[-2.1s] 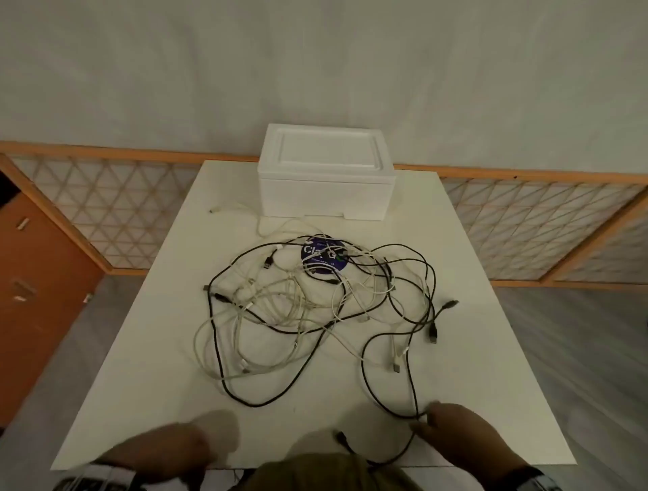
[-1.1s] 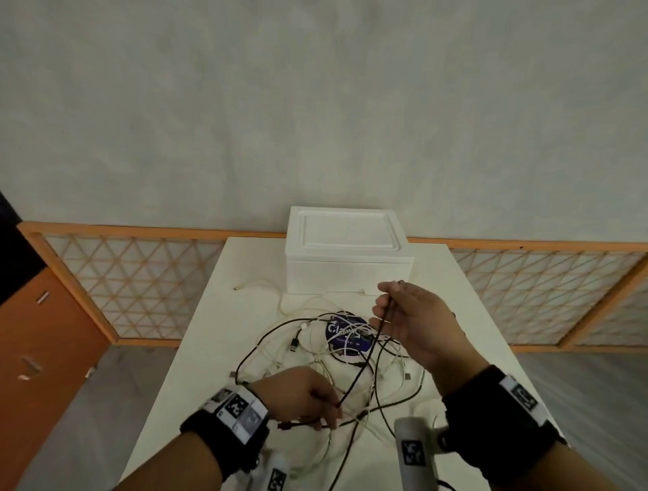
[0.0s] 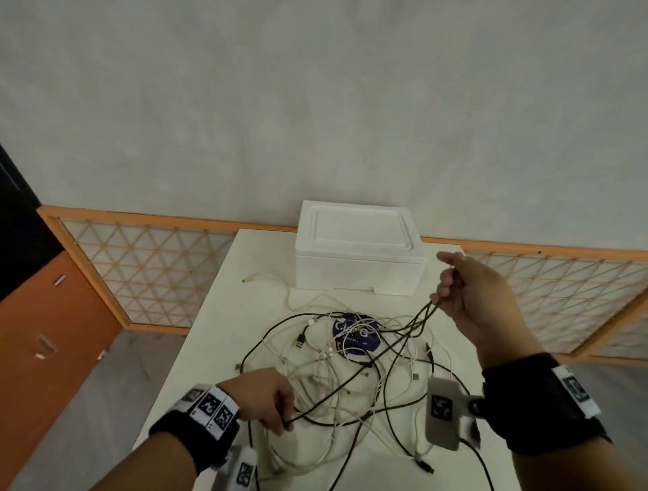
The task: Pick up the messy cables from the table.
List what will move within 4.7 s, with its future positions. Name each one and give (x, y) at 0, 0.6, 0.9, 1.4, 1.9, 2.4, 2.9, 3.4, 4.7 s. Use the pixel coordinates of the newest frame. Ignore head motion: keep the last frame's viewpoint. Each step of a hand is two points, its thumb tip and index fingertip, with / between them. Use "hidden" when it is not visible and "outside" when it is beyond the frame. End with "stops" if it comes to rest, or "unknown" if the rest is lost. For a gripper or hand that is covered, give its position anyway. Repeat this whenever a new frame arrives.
bunch of black and white cables: (359, 373) (355, 355) (360, 364) (330, 354) (336, 352) (345, 354) (355, 352) (334, 352) (334, 386)
left hand: (282, 432)/(289, 424) (334, 265)/(346, 269) (355, 299)/(364, 300) (325, 266)/(340, 264) (334, 286)/(349, 280) (272, 291)/(244, 266) (311, 327)/(317, 342) (284, 265)/(295, 265) (178, 350)/(186, 358)
right hand: (455, 252)/(437, 256) (381, 410)/(385, 450) (383, 370)/(371, 371) (341, 360)/(335, 375) (344, 355)/(344, 371) (392, 329)/(401, 351) (427, 312)/(423, 309) (368, 383)/(362, 388) (441, 369)/(476, 396)

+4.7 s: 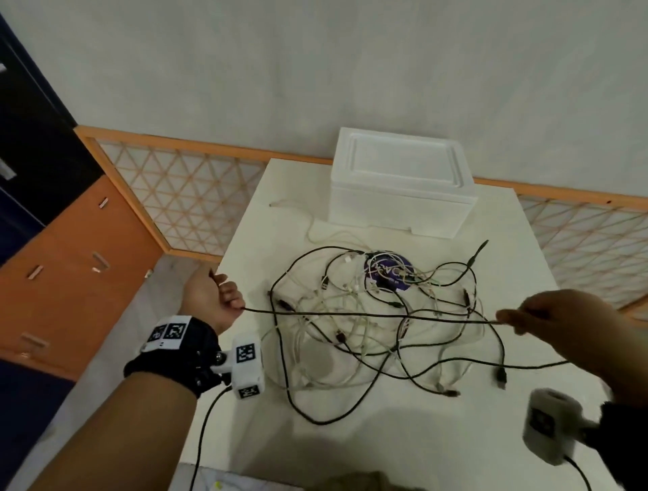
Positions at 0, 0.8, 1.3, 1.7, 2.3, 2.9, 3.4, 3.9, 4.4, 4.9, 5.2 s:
bunch of black and white cables: (364, 318) (334, 331) (337, 310) (372, 277) (358, 290) (329, 312) (341, 313) (359, 297) (360, 305) (351, 340) (351, 299)
left hand: (214, 270)/(222, 278) (242, 289)/(251, 303) (282, 243)/(286, 253) (367, 174)/(389, 170) (263, 171)/(282, 188) (150, 133)/(157, 142) (239, 93)/(241, 110) (230, 182)/(238, 207) (197, 181)/(200, 201) (314, 184)/(322, 212) (180, 185)/(197, 202)
right hand: (490, 310)/(524, 340) (374, 305)/(368, 308) (388, 237)/(389, 243) (377, 197)/(379, 200) (352, 240)/(339, 246) (379, 261)/(388, 273) (370, 257)/(379, 268) (486, 114)/(459, 146) (500, 213)/(522, 248) (295, 297)/(298, 291) (402, 287)/(429, 306)

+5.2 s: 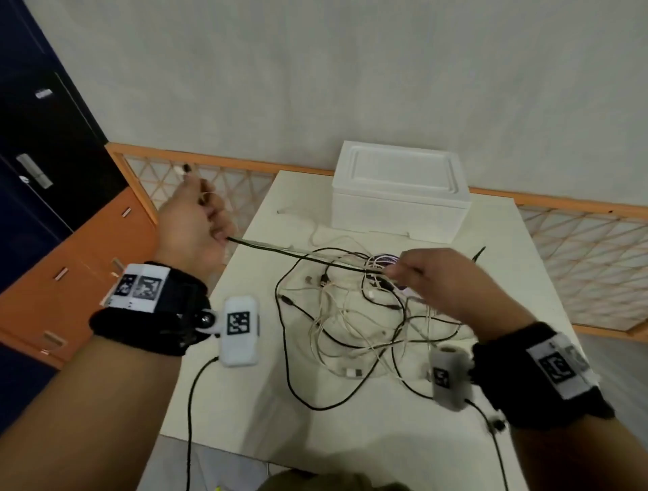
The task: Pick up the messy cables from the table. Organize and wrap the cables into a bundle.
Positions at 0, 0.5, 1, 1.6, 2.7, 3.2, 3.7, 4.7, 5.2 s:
bunch of black and white cables: (339, 278) (359, 346) (329, 334) (328, 294) (350, 288) (351, 287) (334, 285) (311, 304) (315, 228)
left hand: (194, 178)/(207, 190) (266, 308)/(275, 315) (311, 294)/(314, 298) (308, 214)/(315, 210) (322, 213)/(330, 208) (285, 223)/(289, 237) (333, 195)/(344, 216) (278, 190)/(297, 202) (97, 195)/(100, 204)
right hand: (385, 268)/(410, 286) (406, 365)/(405, 366) (340, 334)/(340, 333) (325, 255)/(330, 263) (363, 216)/(364, 219) (429, 197)/(428, 206) (337, 204)/(356, 169) (285, 254)/(289, 258) (434, 231)/(453, 236)

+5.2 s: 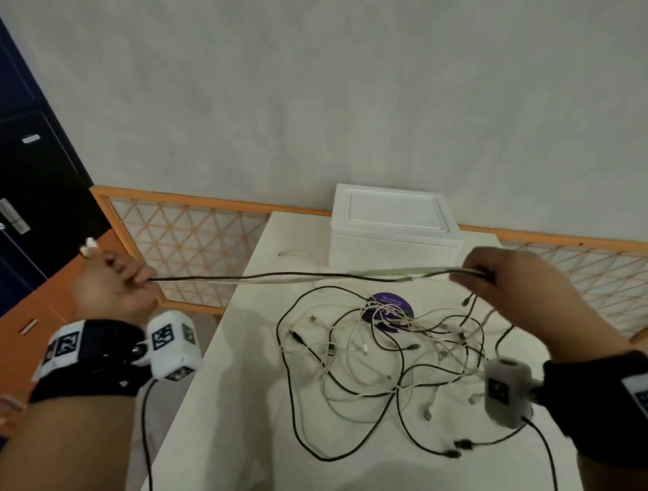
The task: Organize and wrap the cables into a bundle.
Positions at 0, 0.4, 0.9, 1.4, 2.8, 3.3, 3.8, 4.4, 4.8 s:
bunch of black and white cables: (334, 276) (360, 319) (365, 372) (347, 338) (362, 349) (363, 335) (354, 326) (350, 319) (345, 330)
right hand: (452, 277)/(470, 282) (539, 297)/(564, 314) (423, 338)/(411, 330) (358, 287)/(363, 297) (415, 237)/(400, 246) (424, 245)/(412, 244) (398, 264)/(386, 256) (339, 353)/(333, 351) (374, 368)/(365, 373)

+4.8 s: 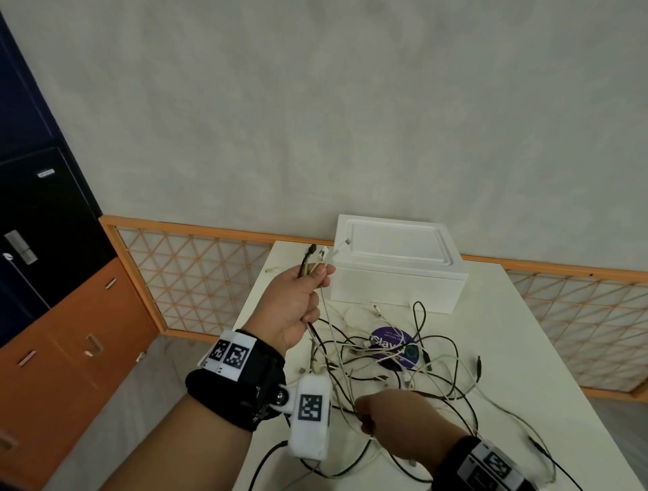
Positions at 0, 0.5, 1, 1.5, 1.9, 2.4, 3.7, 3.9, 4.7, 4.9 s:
bunch of black and white cables: (344, 375) (341, 373) (336, 395) (334, 348) (361, 353) (346, 395) (312, 369) (322, 364) (346, 353) (349, 348)
left hand: (322, 267)/(331, 271) (322, 258)/(320, 285) (339, 276)/(326, 311) (164, 261)/(167, 288) (163, 311)/(161, 331) (269, 326)/(274, 331) (271, 322)/(271, 331) (294, 302)/(307, 311) (319, 231)/(327, 246) (326, 220)/(333, 239)
right hand: (376, 416)/(367, 422) (344, 380)/(354, 321) (314, 340)/(319, 337) (448, 368)/(476, 375) (543, 322)/(596, 351) (416, 368)/(427, 349) (334, 299)/(322, 299) (318, 306)/(310, 299) (376, 415)/(363, 413) (368, 417)/(355, 403)

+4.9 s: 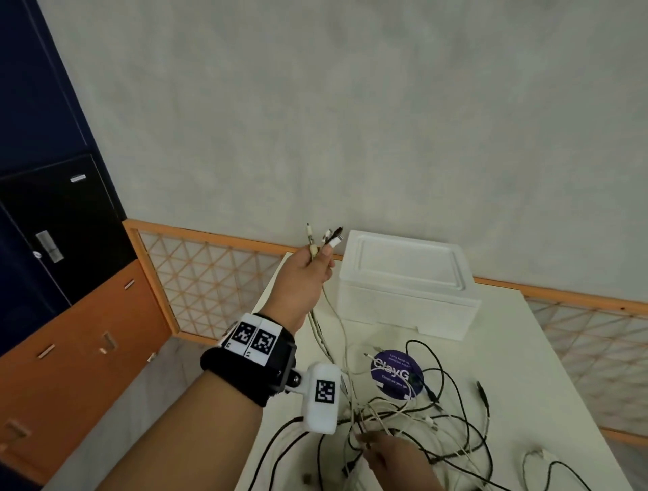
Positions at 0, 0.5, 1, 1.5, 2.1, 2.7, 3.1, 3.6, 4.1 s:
bunch of black and white cables: (344, 375) (347, 347) (348, 369) (346, 348) (342, 351) (343, 376) (336, 348) (324, 308) (353, 385)
left hand: (326, 241)/(332, 261) (284, 198)/(287, 226) (363, 298)/(352, 288) (344, 240)/(319, 235) (365, 274)/(356, 267) (289, 238)/(283, 255) (329, 237)/(336, 255) (173, 234)/(179, 245) (382, 347)/(370, 341)
right hand: (361, 448)/(350, 431) (385, 381)/(383, 390) (361, 288)/(366, 293) (375, 364)/(381, 369) (355, 290)/(365, 300) (462, 241)/(451, 242) (312, 326)/(324, 299) (424, 327)/(441, 340) (377, 334)/(387, 348)

